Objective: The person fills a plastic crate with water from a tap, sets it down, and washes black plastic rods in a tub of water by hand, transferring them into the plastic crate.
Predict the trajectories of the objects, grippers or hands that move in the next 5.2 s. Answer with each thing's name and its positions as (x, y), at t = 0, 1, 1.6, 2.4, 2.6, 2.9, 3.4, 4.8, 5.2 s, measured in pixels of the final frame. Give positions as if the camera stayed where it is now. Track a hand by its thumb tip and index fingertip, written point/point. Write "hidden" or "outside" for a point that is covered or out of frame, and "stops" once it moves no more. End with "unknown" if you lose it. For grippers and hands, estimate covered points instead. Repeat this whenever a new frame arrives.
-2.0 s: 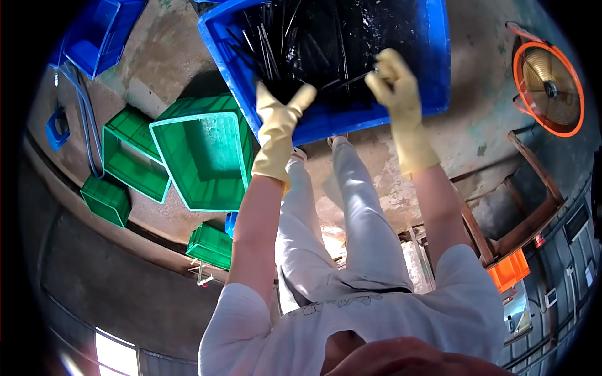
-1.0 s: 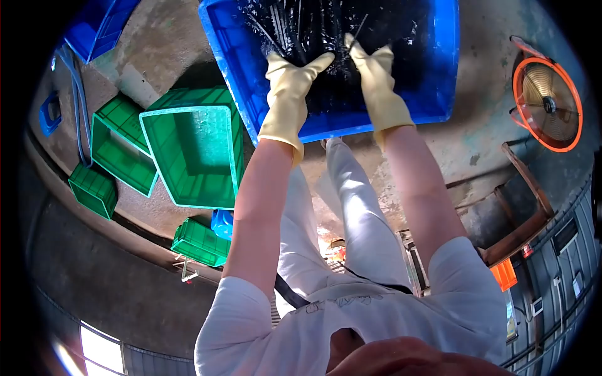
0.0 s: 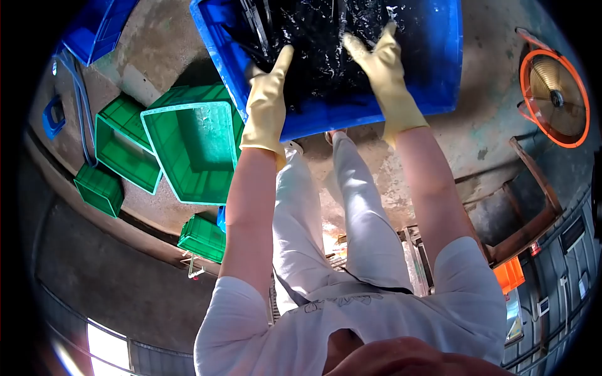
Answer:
bundle of black plastic rods: (310, 39) (304, 28) (320, 38) (324, 74) (324, 76) (321, 57) (323, 60) (331, 63) (338, 56)
left hand: (277, 80)/(268, 56) (304, 52)/(267, 40) (304, 58)/(264, 51) (285, 89)/(292, 72) (303, 80)/(280, 81) (297, 58)/(262, 61) (277, 76)/(279, 63) (330, 81)/(329, 72) (357, 94)/(351, 91)
right hand: (341, 40)/(394, 30) (310, 52)/(353, 20) (355, 21)/(372, 12) (368, 32)/(352, 29) (336, 50)/(359, 53) (343, 35)/(383, 35) (360, 77)/(354, 46) (357, 75)/(338, 55) (339, 110)/(334, 74)

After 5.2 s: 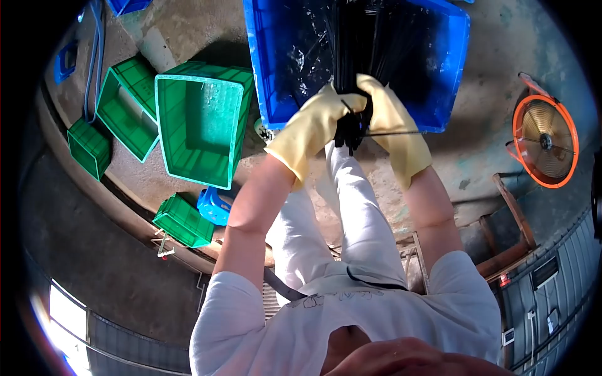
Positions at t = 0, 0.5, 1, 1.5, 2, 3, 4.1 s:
bundle of black plastic rods: (356, 66) (366, 103) (362, 113) (208, 142) (209, 127) stops
single black plastic rod: hidden (306, 137) (306, 137) (306, 137) (306, 137) (305, 130) (260, 138)
left hand: (367, 98)/(361, 96) (366, 160)/(356, 144) (359, 192)/(358, 172) (217, 160)/(224, 154) (227, 145)/(231, 144) (240, 145)/(235, 144) (240, 146)/(233, 144)
right hand: (347, 109)/(349, 79) (352, 131)/(348, 125) (352, 162)/(350, 145) (210, 153)/(214, 144) (246, 132)/(245, 124) (303, 120)/(312, 122) (256, 145)/(257, 147)

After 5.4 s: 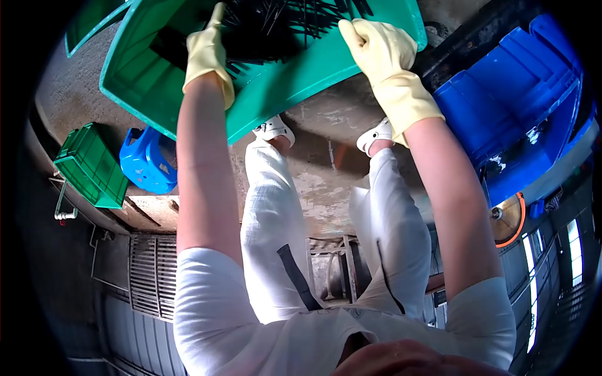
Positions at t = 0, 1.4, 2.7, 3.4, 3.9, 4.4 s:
bundle of black plastic rods: hidden hidden (492, 113) (511, 119) (519, 142) (487, 111)
left hand: (230, 14)/(211, 24) (440, 115)/(432, 77) (487, 106)/(487, 80) (487, 116)/(472, 90) (459, 98)/(484, 85) (468, 94)/(490, 76)
right hand: (347, 23)/(363, 41) (501, 187)/(504, 178) (512, 127)/(512, 120) (527, 159)/(534, 150) (549, 188)/(549, 175) (503, 117)/(490, 111)

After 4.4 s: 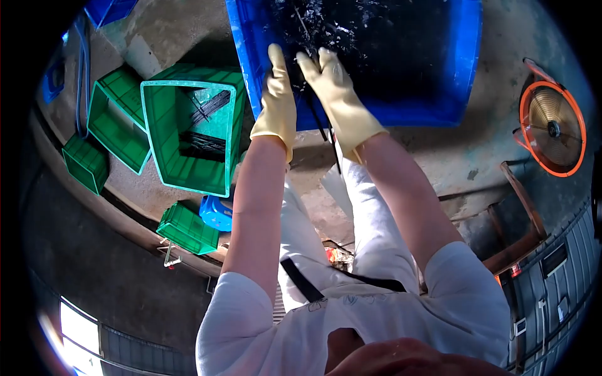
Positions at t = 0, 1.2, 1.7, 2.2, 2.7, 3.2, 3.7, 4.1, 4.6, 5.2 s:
bundle of black plastic rods: (306, 61) (310, 55) (323, 77) (340, 81) (362, 87) (409, 65) (355, 41) (341, 65) (334, 74) (312, 69)
left hand: (276, 75)/(267, 51) (309, 61)/(305, 52) (311, 78)/(283, 69) (334, 133)/(331, 95) (328, 46)/(294, 29) (332, 16)/(282, 29) (305, 60)/(292, 67) (317, 60)/(276, 62) (306, 63)/(302, 44) (282, 57)/(273, 52)
right hand: (300, 57)/(321, 51) (304, 57)/(325, 32) (365, 90)/(375, 69) (371, 105)/(385, 83) (391, 124)/(394, 106) (440, 87)/(437, 72) (335, 25)/(341, 28) (348, 37)/(392, 36) (337, 47)/(341, 43) (338, 71)/(347, 67)

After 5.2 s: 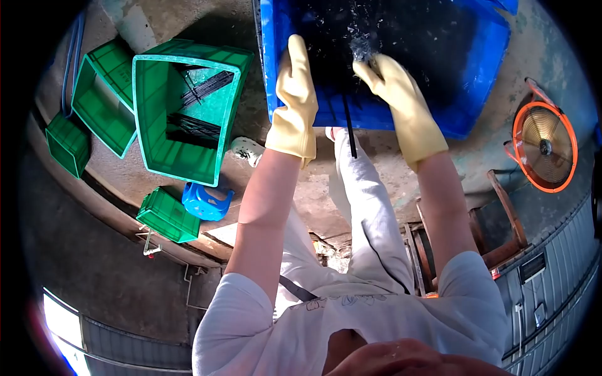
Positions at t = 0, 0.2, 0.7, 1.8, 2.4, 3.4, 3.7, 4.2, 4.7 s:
bundle of black plastic rods: (334, 61) (348, 72) (422, 55) (365, 47) (349, 42) (366, 55) (353, 54) (352, 58) (356, 63)
left hand: (310, 44)/(295, 36) (343, 55)/(316, 52) (340, 63)/(310, 38) (349, 41)/(314, 38) (354, 50)/(325, 44) (322, 40)/(332, 31) (336, 53)/(347, 41) (327, 46)/(340, 28) (346, 65)/(332, 36)
right hand: (360, 67)/(367, 64) (378, 101)/(384, 81) (450, 93)/(453, 100) (389, 50)/(412, 54) (359, 54)/(358, 35) (400, 42)/(436, 49) (351, 34)/(379, 31) (371, 45)/(353, 11) (371, 42)/(342, 19)

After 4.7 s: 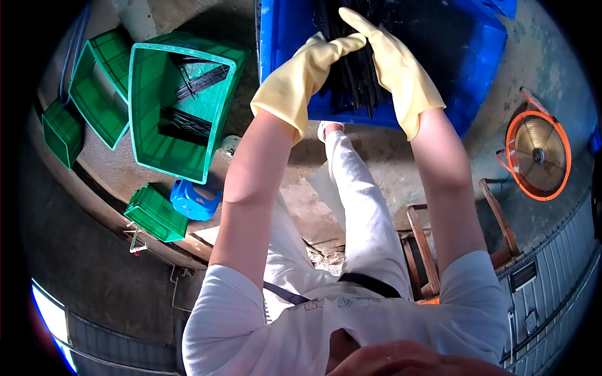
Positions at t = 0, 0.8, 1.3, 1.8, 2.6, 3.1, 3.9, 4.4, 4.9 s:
bundle of black plastic rods: (353, 61) (313, 122) (267, 122) (181, 102) (192, 101) stops
bundle of black plastic rods: hidden hidden hidden hidden (414, 80) (415, 81) (405, 66) (384, 102) (265, 145)
left hand: (343, 62)/(331, 33) (291, 161)/(290, 133) (260, 183)/(254, 148) (181, 135)/(180, 131) (417, 78)/(377, 64) (416, 80)/(370, 59) (403, 93)/(393, 74) (341, 156)/(356, 131) (274, 203)/(273, 187)
right hand: (369, 39)/(342, 15) (302, 153)/(296, 134) (239, 169)/(252, 138) (172, 130)/(185, 107) (428, 68)/(441, 66) (433, 76)/(420, 64) (414, 79)/(405, 61) (375, 130)/(368, 115) (264, 192)/(264, 167)

